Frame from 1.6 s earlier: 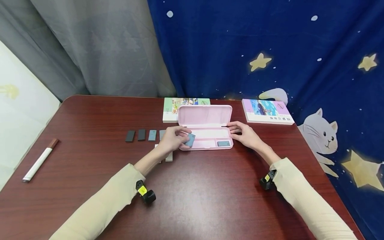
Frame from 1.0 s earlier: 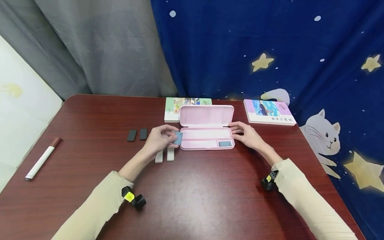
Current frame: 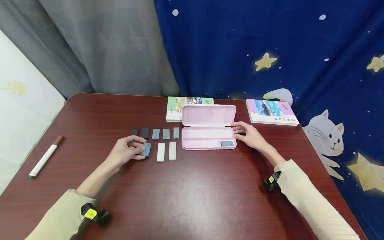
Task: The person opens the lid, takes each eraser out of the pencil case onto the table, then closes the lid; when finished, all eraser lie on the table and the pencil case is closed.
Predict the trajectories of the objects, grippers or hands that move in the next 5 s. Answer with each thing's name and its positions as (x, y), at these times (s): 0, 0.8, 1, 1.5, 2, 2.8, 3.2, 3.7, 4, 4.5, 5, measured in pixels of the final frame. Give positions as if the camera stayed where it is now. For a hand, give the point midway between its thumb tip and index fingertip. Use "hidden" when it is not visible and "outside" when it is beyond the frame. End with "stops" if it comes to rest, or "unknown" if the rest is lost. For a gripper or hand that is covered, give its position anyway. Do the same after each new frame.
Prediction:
left hand: (141, 145) (143, 147) (142, 148) (142, 147) (142, 145) (161, 136) (189, 139) (213, 141) (224, 139) (229, 139) (228, 141)

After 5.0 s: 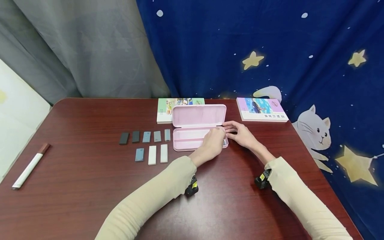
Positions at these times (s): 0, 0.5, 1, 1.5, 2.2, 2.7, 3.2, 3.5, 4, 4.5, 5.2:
blue-gray eraser: (223, 143) (223, 142) (223, 140) (221, 139) (207, 139) (193, 141) (173, 145) (149, 149) (129, 153) (126, 154) (125, 154)
left hand: (219, 140) (219, 141) (220, 138) (219, 136) (205, 134) (190, 136) (168, 140) (144, 144) (122, 149) (119, 150) (119, 146)

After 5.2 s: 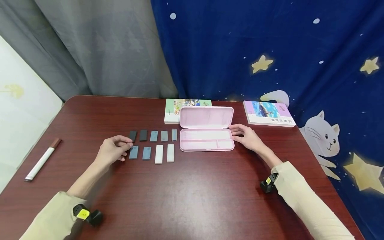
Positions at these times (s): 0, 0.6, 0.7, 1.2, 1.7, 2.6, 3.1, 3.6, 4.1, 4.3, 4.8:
pink pencil case: (207, 129) (207, 129) (207, 129) (207, 129) (207, 128) (207, 132) (207, 136) stops
left hand: (127, 143) (170, 128) (174, 127) (178, 125) (176, 126) (180, 122) (182, 126) (185, 134) (192, 138) (196, 142) (201, 140)
right hand: (227, 132) (228, 134) (227, 134) (228, 133) (228, 128) (230, 127) (230, 126) (225, 133) (215, 136) (209, 140) (207, 141)

